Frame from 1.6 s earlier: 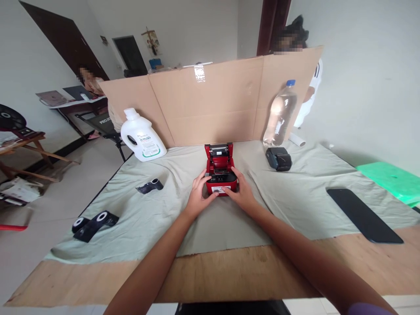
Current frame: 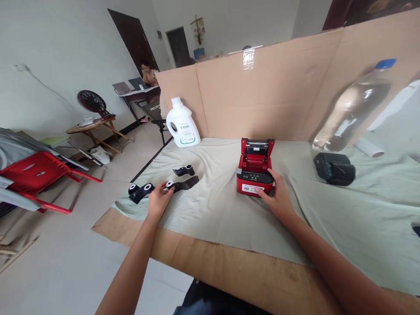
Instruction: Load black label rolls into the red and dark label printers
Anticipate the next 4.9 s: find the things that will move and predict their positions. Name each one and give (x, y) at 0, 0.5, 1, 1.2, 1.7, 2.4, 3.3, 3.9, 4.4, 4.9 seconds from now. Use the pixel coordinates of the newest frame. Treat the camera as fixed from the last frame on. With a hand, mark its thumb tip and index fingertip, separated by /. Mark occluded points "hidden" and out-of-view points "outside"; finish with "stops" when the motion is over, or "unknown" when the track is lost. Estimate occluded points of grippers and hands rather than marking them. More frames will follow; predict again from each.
black label roll with short tail: (187, 170) (187, 170) (187, 170) (187, 170) (196, 161) (254, 164) (255, 171) hidden hidden hidden
left hand: (174, 188)/(170, 183) (171, 188)/(167, 180) (169, 185)/(170, 176) (180, 171)/(181, 164) (199, 160)/(197, 154) (250, 163)/(252, 151) (244, 174)/(253, 174) (241, 172)/(250, 169) (241, 165)/(243, 161) (240, 165)/(242, 162)
right hand: (258, 188)/(267, 169) (257, 188)/(268, 169) (258, 188)/(267, 169) (258, 188)/(267, 169) (257, 188)/(267, 169) (262, 165)/(255, 159) (275, 140)/(273, 144) (271, 168)/(269, 156) stops

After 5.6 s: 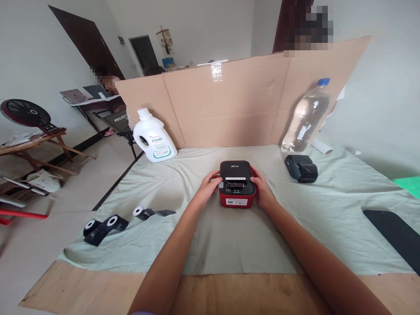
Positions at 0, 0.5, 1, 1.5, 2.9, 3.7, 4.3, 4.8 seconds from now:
right hand: (250, 177)/(246, 165) (251, 176)/(248, 167) (251, 177)/(248, 167) (251, 179)/(248, 167) (251, 180)/(249, 168) (254, 169)/(245, 166) unknown

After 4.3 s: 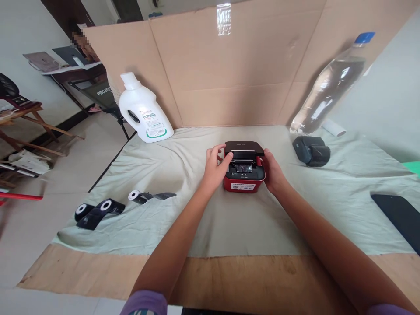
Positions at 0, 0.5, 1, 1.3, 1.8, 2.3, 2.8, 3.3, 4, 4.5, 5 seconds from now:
red label printer with black lid: (244, 167) (242, 167) (242, 168) (241, 169) (244, 168) (180, 146) (154, 147) stops
small dark label printer: (311, 151) (311, 151) (311, 151) (311, 151) (311, 151) (311, 151) (311, 151) (311, 151) (307, 150) (233, 160) (234, 160)
left hand: (231, 155)/(226, 146) (226, 159)/(224, 151) (225, 157)/(227, 156) (226, 163)/(226, 156) (228, 165)/(231, 156) (155, 140)/(161, 143) (139, 143)/(142, 146) (231, 203)/(237, 194) (265, 241)/(265, 212) (263, 242)/(264, 214) (258, 239)/(263, 219)

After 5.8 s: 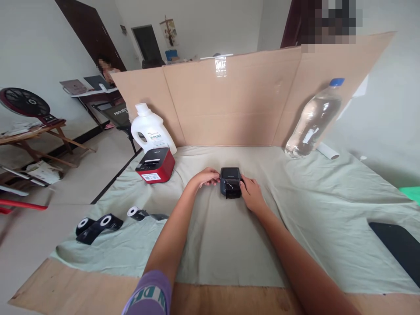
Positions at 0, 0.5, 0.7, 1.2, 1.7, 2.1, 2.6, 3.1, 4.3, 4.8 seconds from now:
black label roll with curled tail: hidden hidden hidden hidden (230, 179) (230, 179) (230, 173) (140, 202) (102, 226) (113, 228)
left hand: (221, 179)/(219, 180) (222, 179)/(219, 182) (222, 179)/(219, 182) (221, 178)/(221, 178) (221, 165)/(223, 170) (218, 166)/(221, 168) (231, 177)/(235, 174) (138, 207)/(135, 198) (106, 223)/(95, 223) (122, 228)/(113, 233)

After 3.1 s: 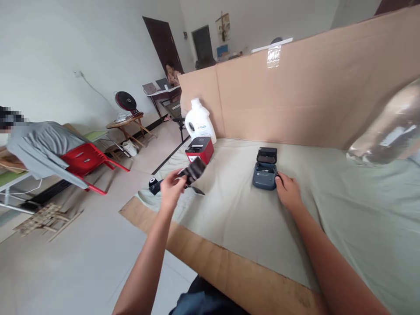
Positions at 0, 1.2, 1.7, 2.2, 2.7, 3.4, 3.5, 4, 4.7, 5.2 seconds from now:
black label roll with long tail: (183, 183) (183, 183) (183, 183) (180, 183) (210, 172) (263, 163) (262, 165) (266, 167) (265, 170) (264, 171)
black label roll with curled tail: (188, 173) (164, 184) (169, 188) stops
left hand: (187, 176)/(185, 170) (166, 183)/(160, 181) (173, 190)/(168, 192) (180, 186)/(180, 178) (210, 172)/(209, 164) (267, 165)/(267, 159) (266, 165)/(267, 159) (263, 169)/(269, 162) (261, 166)/(264, 163) (267, 193)/(274, 186)
right hand: (277, 178)/(276, 173) (278, 179)/(277, 173) (278, 179)/(277, 173) (277, 179)/(277, 173) (277, 178)/(275, 173) (277, 179)/(274, 174) (278, 179)/(274, 174) (270, 169)/(265, 164) (272, 169)/(268, 167) (272, 159)/(274, 151)

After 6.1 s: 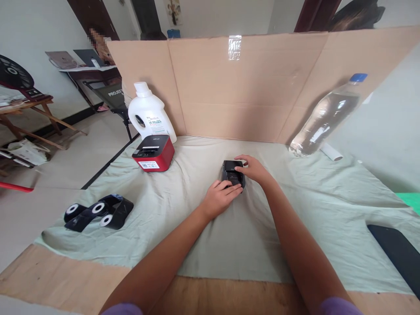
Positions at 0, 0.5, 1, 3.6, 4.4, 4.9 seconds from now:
red label printer with black lid: (154, 153) (154, 153) (154, 153) (241, 178) stops
small dark label printer: (234, 172) (233, 177) (235, 179) (314, 175) stops
left hand: (232, 192)/(243, 190) (231, 190)/(228, 167) (232, 192)/(234, 174) (229, 184)/(227, 179) (228, 187)/(223, 177) (226, 186)/(222, 180)
right hand: (236, 168)/(234, 161) (235, 168)/(238, 160) (243, 164)/(241, 161) (238, 197)/(258, 169) unknown

